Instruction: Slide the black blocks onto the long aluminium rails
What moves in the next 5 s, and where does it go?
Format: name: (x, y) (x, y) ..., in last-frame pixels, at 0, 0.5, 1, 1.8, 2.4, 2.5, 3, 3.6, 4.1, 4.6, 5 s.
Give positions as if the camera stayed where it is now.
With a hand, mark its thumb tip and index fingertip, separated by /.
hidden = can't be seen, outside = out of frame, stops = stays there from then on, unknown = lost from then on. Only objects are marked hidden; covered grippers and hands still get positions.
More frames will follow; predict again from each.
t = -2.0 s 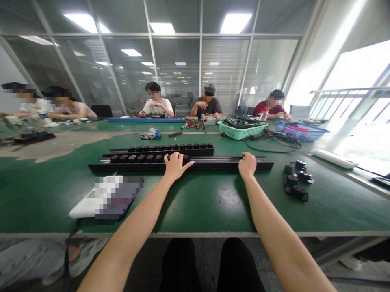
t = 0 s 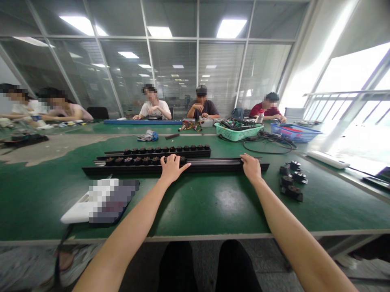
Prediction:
black socket block: (246, 160) (247, 160) (249, 160) (250, 160) (250, 159) (250, 159) (252, 160) (254, 159) stops
right hand: (244, 160)/(239, 156) (244, 159)/(245, 151) (244, 158)/(246, 160) (245, 159)/(249, 159) (245, 160)/(250, 159) (245, 160)/(250, 159) (247, 160)/(251, 158) (249, 160)/(253, 159) (250, 160)/(255, 159) stops

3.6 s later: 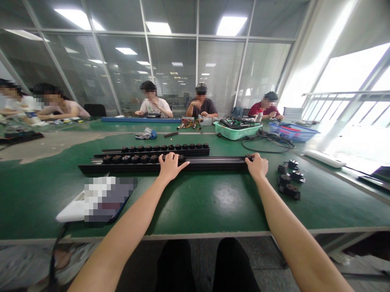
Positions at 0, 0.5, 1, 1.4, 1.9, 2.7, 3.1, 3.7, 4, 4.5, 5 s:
black socket block: (252, 158) (253, 158) (254, 158) (255, 158) (256, 159) (257, 158) (258, 159) (261, 159) (264, 159) stops
right hand: (247, 159)/(251, 157) (249, 159)/(253, 158) (249, 158)/(254, 158) (251, 159)/(255, 158) (252, 159)/(256, 158) (255, 159)/(259, 158) (253, 158)/(258, 156) (256, 159)/(261, 158) (257, 158)/(262, 157) (259, 159)/(264, 157) (260, 158)/(265, 157)

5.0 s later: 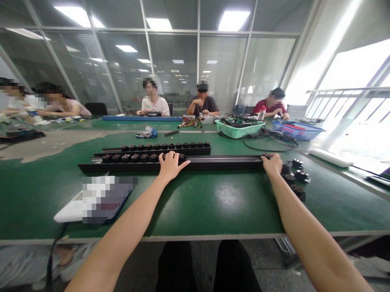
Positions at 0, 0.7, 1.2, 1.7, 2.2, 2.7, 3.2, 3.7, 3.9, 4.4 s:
black socket block: (269, 157) (271, 158) (274, 157) (288, 173) (299, 177) stops
black socket block: (302, 176) (302, 176) (302, 176) (309, 180) (319, 185) stops
left hand: (188, 160)/(181, 156) (188, 160)/(180, 156) (188, 161)/(180, 156) (188, 161)/(180, 156) (188, 161)/(181, 156) (188, 161)/(180, 157) (179, 162)/(180, 157) (181, 165)/(180, 158) stops
right hand: (263, 157)/(268, 156) (262, 159)/(270, 157) (270, 160)/(274, 154) (271, 158)/(278, 159) (270, 155)/(277, 157) (223, 156)/(226, 144) (176, 160)/(176, 152) (178, 157)/(175, 160) (178, 157)/(175, 160) (182, 157)/(179, 159)

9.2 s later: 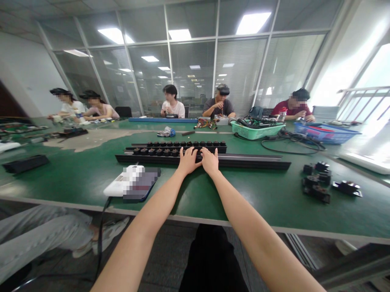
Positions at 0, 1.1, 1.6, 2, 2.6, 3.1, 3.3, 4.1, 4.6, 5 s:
black socket block: (202, 155) (205, 156) (207, 156) (207, 154) (207, 155) (208, 155) (209, 155) stops
right hand: (204, 154)/(198, 151) (206, 155)/(202, 152) (206, 153)/(202, 151) (206, 153)/(202, 149) (207, 154)/(201, 152) (209, 155)/(203, 154) (210, 155)/(204, 152) (211, 155)/(207, 152) stops

